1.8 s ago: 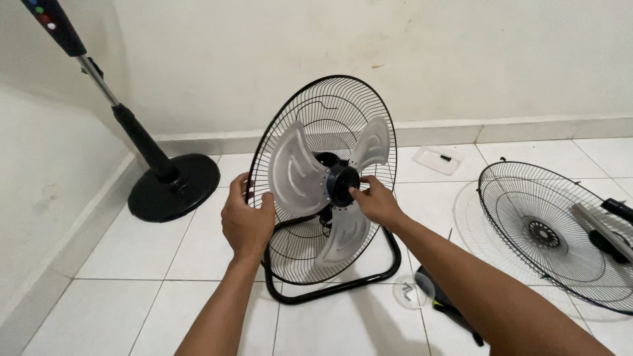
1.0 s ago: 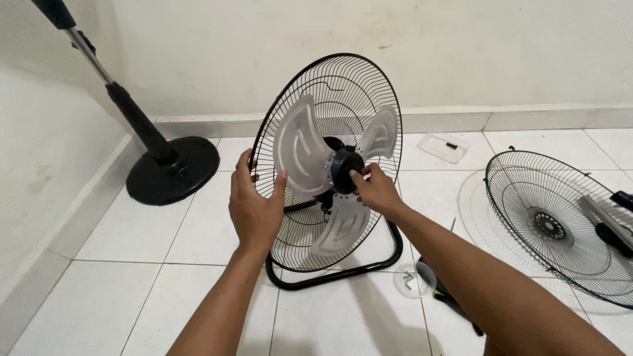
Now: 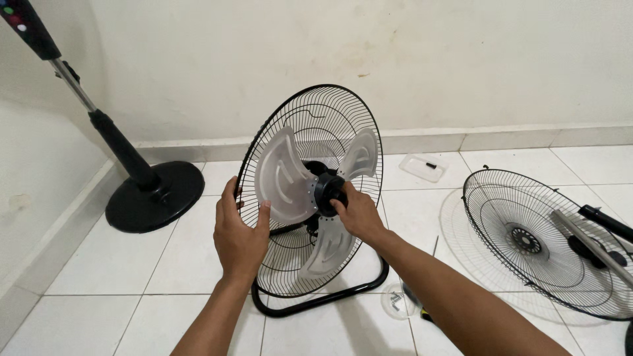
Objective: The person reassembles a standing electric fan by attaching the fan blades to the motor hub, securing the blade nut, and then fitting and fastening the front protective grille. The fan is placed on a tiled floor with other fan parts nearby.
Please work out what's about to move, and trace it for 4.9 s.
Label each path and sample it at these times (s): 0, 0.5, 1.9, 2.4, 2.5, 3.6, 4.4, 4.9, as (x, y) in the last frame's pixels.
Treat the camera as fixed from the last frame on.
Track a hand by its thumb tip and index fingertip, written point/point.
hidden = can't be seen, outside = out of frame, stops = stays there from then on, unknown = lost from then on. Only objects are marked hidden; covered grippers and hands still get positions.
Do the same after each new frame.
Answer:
black round blade nut: (330, 195) (335, 198) (335, 198) (352, 208) (349, 207) (332, 201) stops
left hand: (267, 203)/(234, 178) (287, 206)/(254, 174) (447, 220)/(437, 194) (388, 217)/(376, 199) (381, 218)/(368, 200) (319, 221)/(317, 187) (309, 211)/(315, 188) (309, 212)/(315, 189)
right hand: (333, 200)/(344, 188) (367, 213)/(375, 189) (594, 267)/(605, 238) (542, 239)/(548, 214) (531, 238)/(536, 212) (345, 213)/(354, 195) (333, 212)/(337, 199) (331, 206)/(340, 196)

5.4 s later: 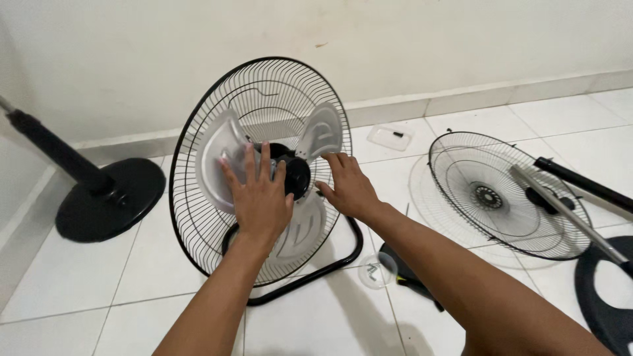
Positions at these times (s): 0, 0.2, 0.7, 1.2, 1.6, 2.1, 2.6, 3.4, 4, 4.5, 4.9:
silver metal tube: (569, 214) (569, 214) (569, 214) (569, 214) (569, 214) (569, 214) (569, 214) (564, 215) (549, 224) (549, 198) (510, 156)
left hand: (291, 199)/(281, 164) (312, 194)/(302, 163) (370, 191)/(351, 161) (397, 198)/(383, 171) (392, 195)/(383, 171) (413, 194)/(406, 173) (438, 200)/(433, 180) (440, 197)/(424, 206) (463, 198)/(456, 191) (469, 192)/(465, 184) (438, 197)/(431, 184)
right hand: (317, 186)/(324, 155) (370, 181)/(380, 151) (480, 192)/(497, 167) (476, 204)/(485, 174) (493, 215)/(500, 190) (535, 228)/(544, 204) (553, 225)/(565, 204) (548, 255)/(584, 244) (566, 255)/(592, 243) (563, 234)/(570, 244) (545, 203)/(553, 199)

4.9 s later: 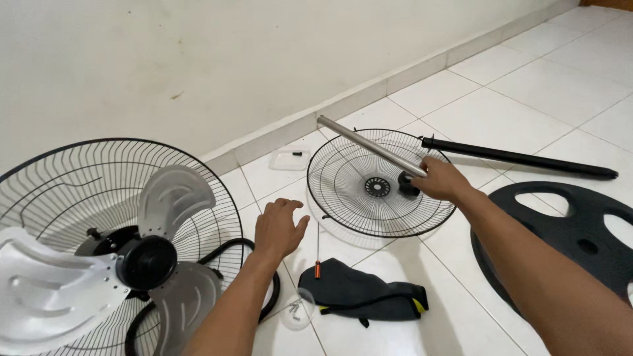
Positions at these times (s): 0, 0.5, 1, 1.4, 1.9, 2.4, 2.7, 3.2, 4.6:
black wire front fan grille: (379, 184) (379, 184) (379, 184) (379, 184) (373, 183) (337, 170) (324, 168) (353, 155) (388, 130)
silver metal tube: (374, 147) (402, 182) (388, 178) (379, 182) (397, 162) (433, 208) (418, 227) (425, 260) (425, 260)
black round plastic collar: (408, 184) (408, 184) (408, 184) (398, 169) (405, 166) (453, 215) (441, 229) (433, 238) (433, 238)
left hand: (307, 219)/(299, 206) (302, 251)/(289, 234) (342, 226)/(317, 229) (339, 235)/(317, 232) (344, 232)/(328, 227) (286, 200)/(270, 187) (255, 181)/(247, 165) (288, 179)/(287, 159) (371, 210)/(344, 169)
right hand: (416, 184)/(424, 177) (428, 214)/(442, 209) (412, 208)/(420, 204) (380, 201)/(395, 178) (396, 185)/(399, 182) (426, 220)/(440, 222) (408, 242)/(429, 230) (385, 231)/(391, 203) (446, 103)/(437, 67)

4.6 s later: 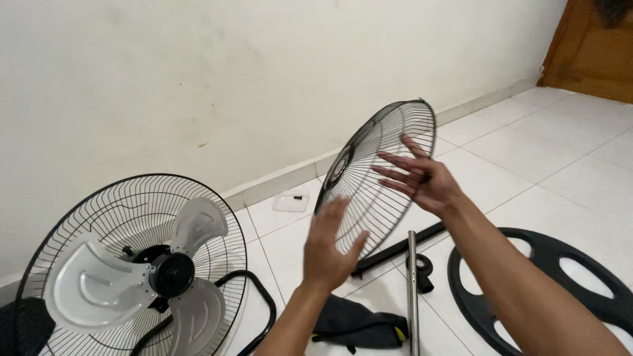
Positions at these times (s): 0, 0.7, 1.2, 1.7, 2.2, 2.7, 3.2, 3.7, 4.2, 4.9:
black wire front fan grille: (374, 178) (363, 173) (344, 186) (189, 253) (193, 278) (166, 293) (129, 303) (124, 299) (144, 304) (127, 208)
left hand: (357, 231)/(339, 201) (282, 205)/(300, 212) (183, 225)/(211, 233) outside outside/(49, 352) outside/(10, 353) outside outside outside outside
right hand: (408, 159)/(405, 136) (461, 216)/(444, 193) (471, 203)/(467, 194) (299, 190)/(290, 201) (263, 197)/(265, 215) (246, 215)/(251, 230) (219, 224)/(229, 240) (205, 211)/(220, 227) (219, 209)/(231, 224) (255, 193)/(252, 217)

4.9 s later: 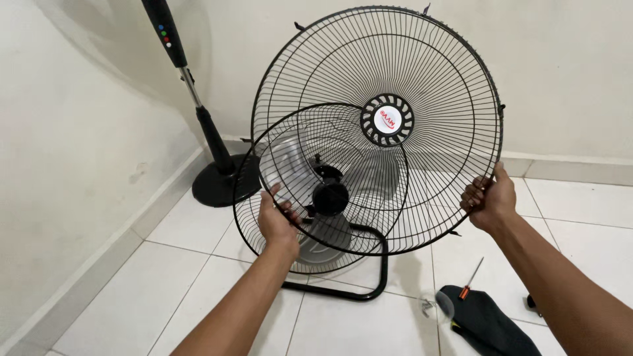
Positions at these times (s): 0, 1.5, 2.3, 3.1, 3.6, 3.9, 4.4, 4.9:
black wire front fan grille: (379, 129) (369, 196) (340, 206) (338, 209) (336, 205) (334, 203) (341, 197) (336, 195)
left hand: (265, 193)/(280, 190) (223, 174)/(233, 181) (238, 180)/(236, 178) (239, 183)/(233, 181) (240, 183)/(235, 184) (239, 185)/(235, 184) (247, 191)/(240, 188) (248, 199)/(240, 185)
right hand: (503, 164)/(488, 187) (477, 131)/(485, 157) (440, 168)/(423, 189) (432, 167)/(421, 192) (429, 172)/(432, 188) (424, 175)/(430, 183) (402, 185)/(423, 173) (369, 222)/(383, 188)

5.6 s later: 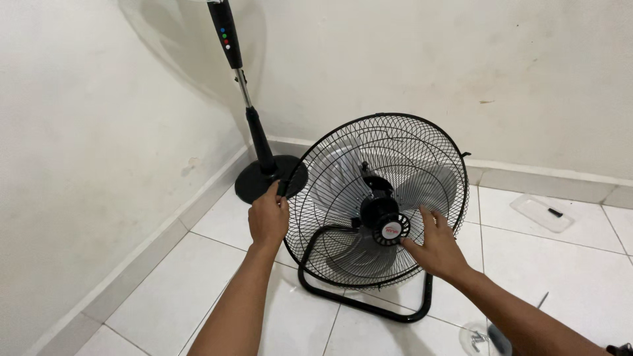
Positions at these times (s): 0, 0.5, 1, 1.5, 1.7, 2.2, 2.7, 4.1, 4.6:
left hand: (285, 198)/(279, 179) (283, 200)/(280, 177) (284, 199)/(279, 176) (285, 201)/(285, 184) (285, 201)/(287, 183) (278, 187)/(283, 192) (279, 183)/(291, 191) (308, 195)/(265, 187) (311, 216)/(276, 189)
right hand: (403, 242)/(425, 206) (397, 242)/(415, 198) (394, 244)/(414, 198) (395, 245)/(414, 196) (393, 244)/(414, 197) (395, 247)/(412, 198) (395, 244)/(414, 197) (423, 225)/(439, 190) (452, 209)/(473, 197)

